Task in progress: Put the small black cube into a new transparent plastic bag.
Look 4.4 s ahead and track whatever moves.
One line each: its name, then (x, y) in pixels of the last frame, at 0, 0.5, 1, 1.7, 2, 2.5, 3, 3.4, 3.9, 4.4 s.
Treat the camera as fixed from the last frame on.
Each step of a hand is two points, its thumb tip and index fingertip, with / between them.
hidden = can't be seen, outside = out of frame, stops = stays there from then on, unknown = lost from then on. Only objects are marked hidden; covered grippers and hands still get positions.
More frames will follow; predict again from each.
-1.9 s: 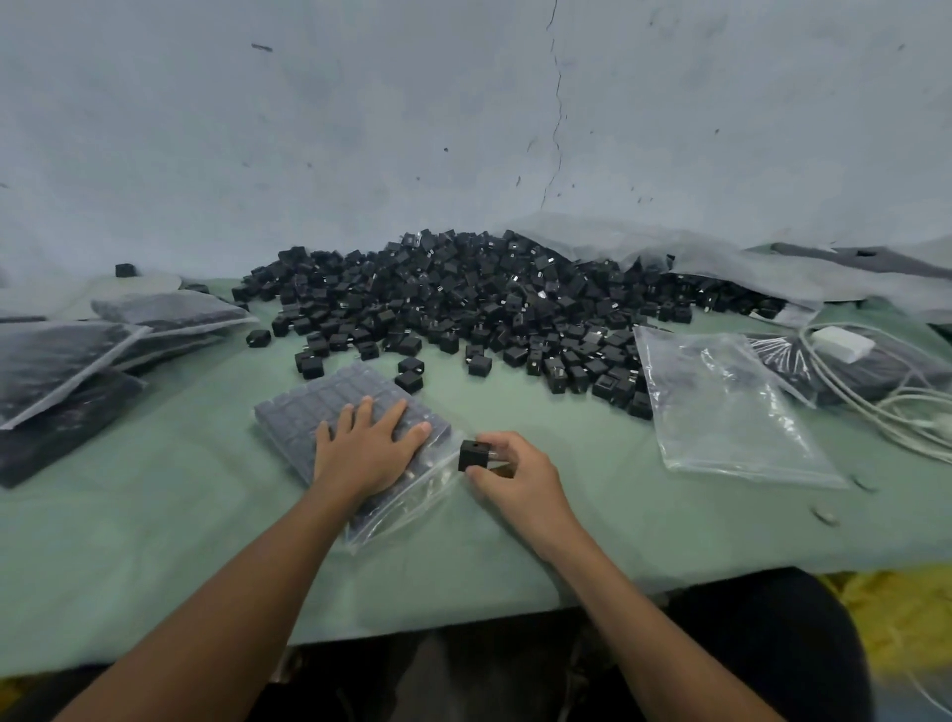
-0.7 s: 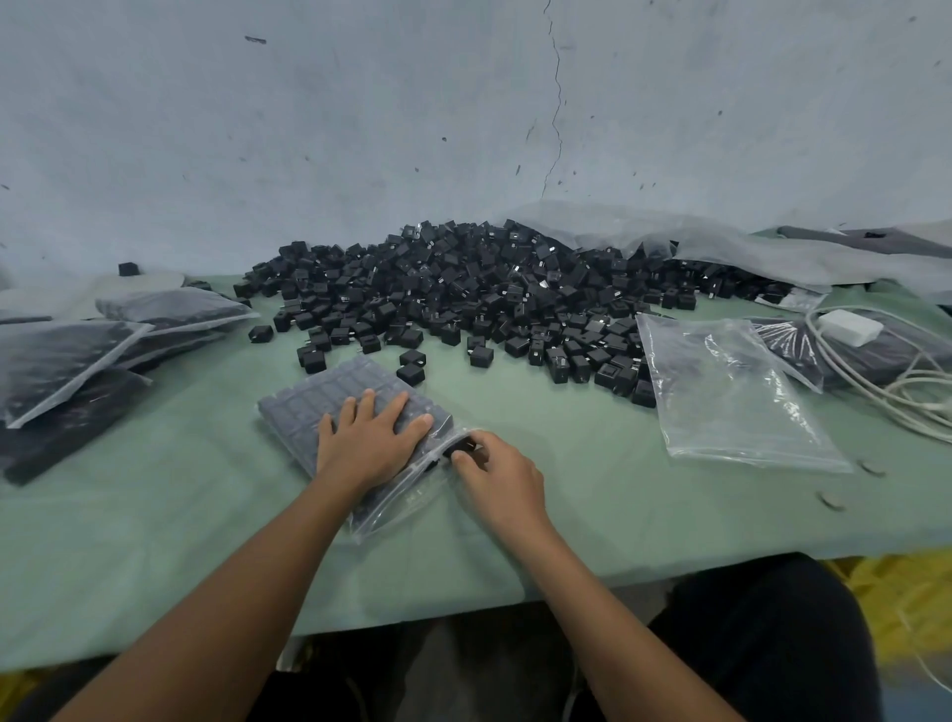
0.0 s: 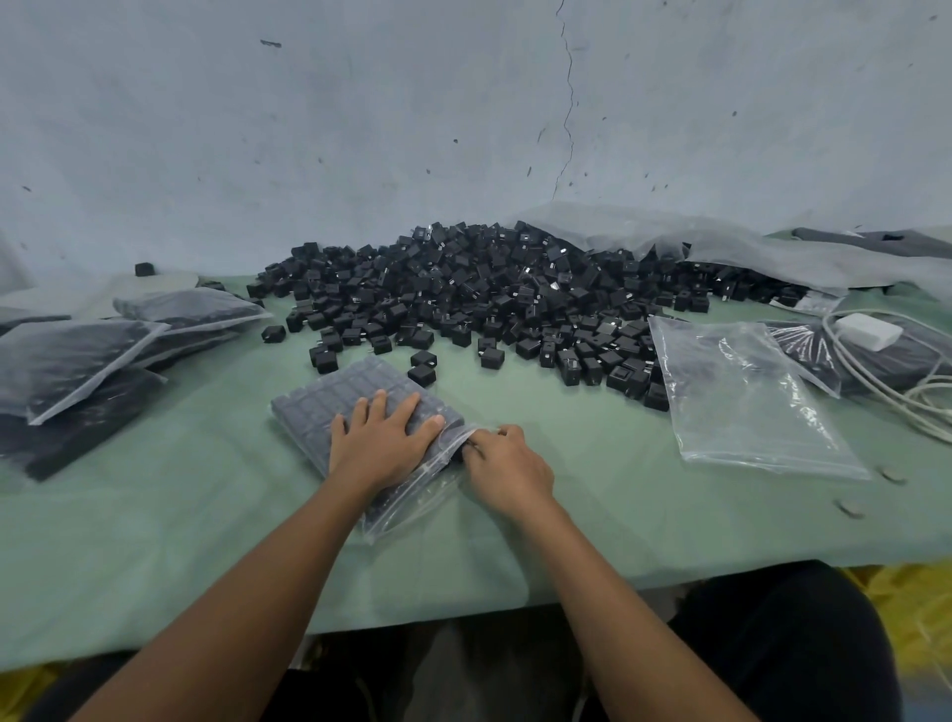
small black cube: (571, 372) (571, 372) (571, 372) (571, 372) (571, 372) (571, 372) (568, 363) (546, 389) (540, 406) (503, 438)
right hand: (473, 444)/(465, 448) (465, 447)/(469, 444) (471, 443)/(465, 443) (481, 446)/(477, 448) (477, 452)/(464, 449) (517, 430)/(508, 442) (556, 388)/(560, 361) (548, 397)/(553, 380) (550, 402)/(546, 406) (501, 447)/(500, 425)

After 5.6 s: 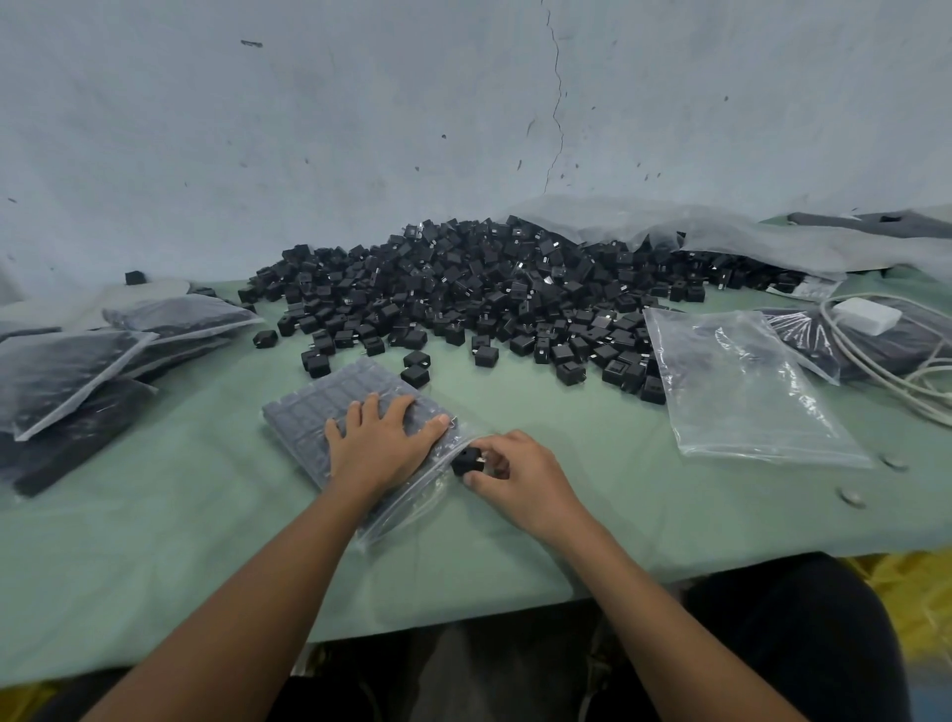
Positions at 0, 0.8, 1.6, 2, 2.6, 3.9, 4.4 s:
small black cube: (469, 462) (476, 455) (477, 450) (469, 454) (482, 445) hidden hidden
left hand: (445, 415)/(411, 395) (446, 415)/(410, 393) (443, 416)/(409, 395) (445, 416)/(410, 395) (447, 418)/(411, 396) (443, 456)/(450, 436) (443, 445)/(443, 445)
right hand: (466, 478)/(463, 450) (477, 459)/(484, 446) (467, 447)/(478, 438) (470, 449)/(485, 445) (472, 447)/(482, 438) (453, 503)/(448, 472) (442, 500)/(438, 463)

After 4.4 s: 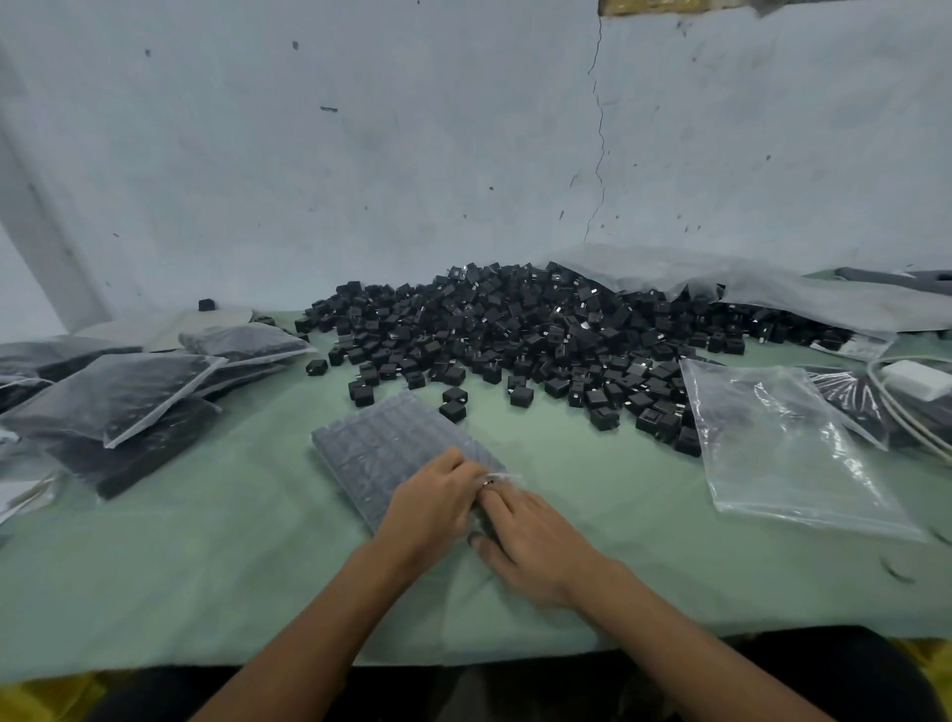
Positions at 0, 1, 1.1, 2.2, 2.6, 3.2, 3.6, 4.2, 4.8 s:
transparent zip bag filled with black cubes: (405, 467) (411, 459) (412, 458) (403, 464) (401, 460) (403, 466) (402, 466) (384, 447) (380, 446)
small black cube: (604, 418) (596, 416) (598, 412) (486, 516) (445, 497) hidden hidden hidden hidden
left hand: (477, 481)/(477, 481) (423, 546)/(423, 510) (420, 547)/(420, 508) (435, 499)/(432, 491) (426, 487)/(423, 484) (426, 500)/(436, 498) (424, 482)/(430, 480) (414, 464)/(421, 456) (417, 467)/(423, 460)
right hand: (474, 535)/(472, 499) (591, 432)/(590, 416) (598, 423)/(601, 403) (493, 516)/(496, 497) (439, 513)/(461, 513) (427, 523)/(428, 489) (423, 503)/(426, 509) (409, 485)/(415, 475) (413, 496)/(407, 468)

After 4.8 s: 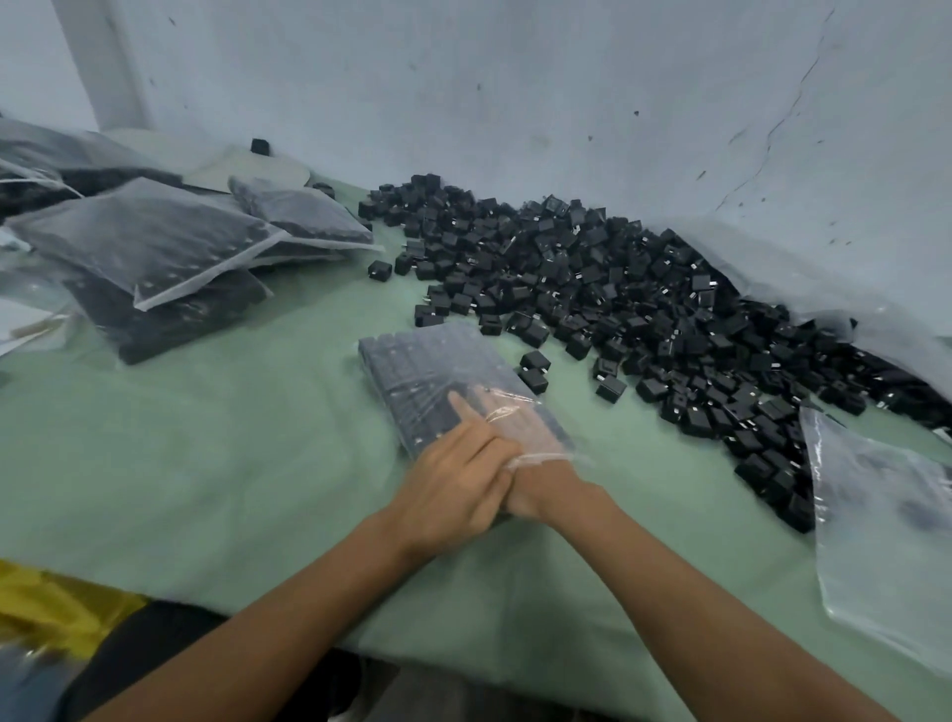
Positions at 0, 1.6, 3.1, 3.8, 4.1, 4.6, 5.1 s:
transparent zip bag filled with black cubes: (458, 409) (455, 420) (458, 429) (460, 427) (459, 426) (461, 424) (450, 422)
left hand: (506, 459)/(513, 450) (457, 361)/(454, 354) (436, 345)/(405, 341) (435, 343)/(408, 334) (434, 341)/(407, 334) (456, 367)/(439, 342) (484, 447)/(467, 392)
right hand: (479, 476)/(473, 437) (432, 431)/(445, 391) (435, 426)/(458, 380) (422, 501)/(421, 441) (422, 526)/(423, 472) (462, 545)/(487, 475) (496, 409)/(500, 376)

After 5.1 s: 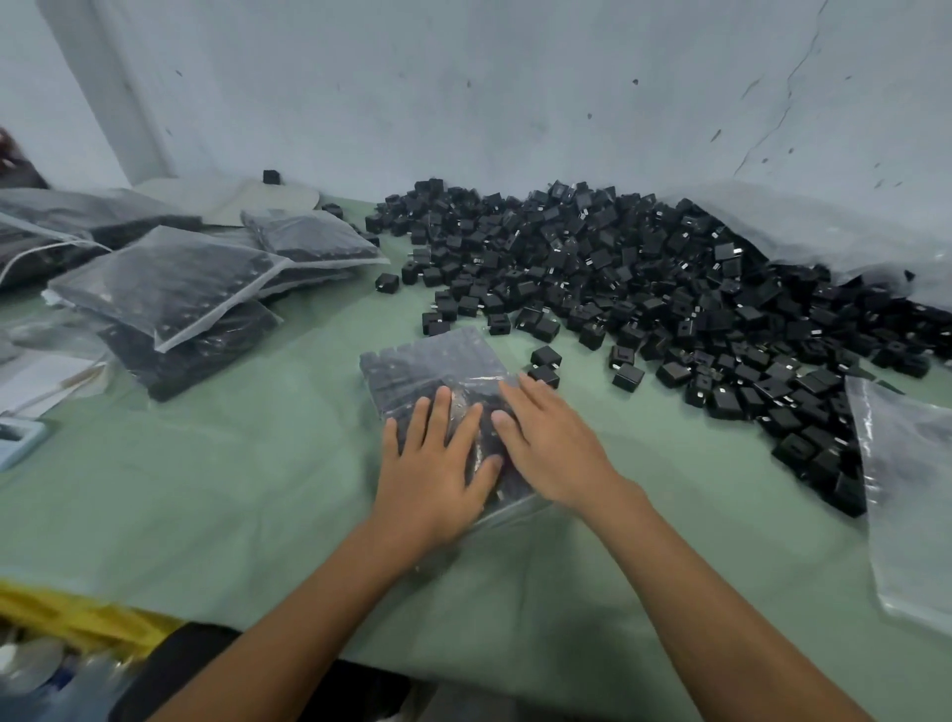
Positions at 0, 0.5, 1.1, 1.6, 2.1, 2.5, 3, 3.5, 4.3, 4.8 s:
transparent zip bag filled with black cubes: (455, 430) (481, 464) (478, 476) (479, 459) (508, 416) stops
left hand: (491, 453)/(472, 398) (484, 450)/(483, 406) (454, 363)/(441, 347) (457, 451)/(434, 412) (478, 428)/(456, 399) (441, 496)/(431, 531) (448, 485)/(452, 506) (438, 485)/(451, 496) (437, 484)/(444, 504) (439, 486)/(442, 510)
right hand: (499, 413)/(504, 379) (532, 418)/(537, 427) (497, 368)/(508, 350) (529, 460)/(531, 422) (574, 434)/(577, 408) (564, 487)/(575, 445) (452, 499)/(446, 516) (447, 499)/(442, 506) (457, 501)/(448, 505) (457, 505)/(442, 512)

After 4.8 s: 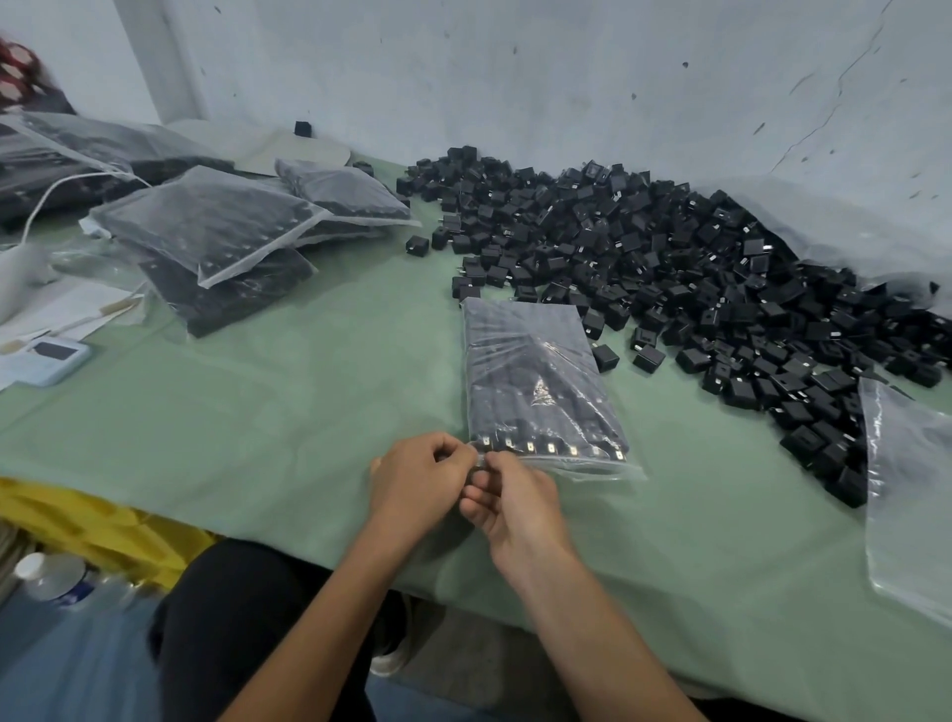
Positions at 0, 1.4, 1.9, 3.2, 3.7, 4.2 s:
right hand: (483, 459)/(469, 464) (480, 457)/(482, 464) (480, 453)/(480, 463) (487, 461)/(489, 463) (490, 460)/(493, 463) (495, 462)/(498, 467)

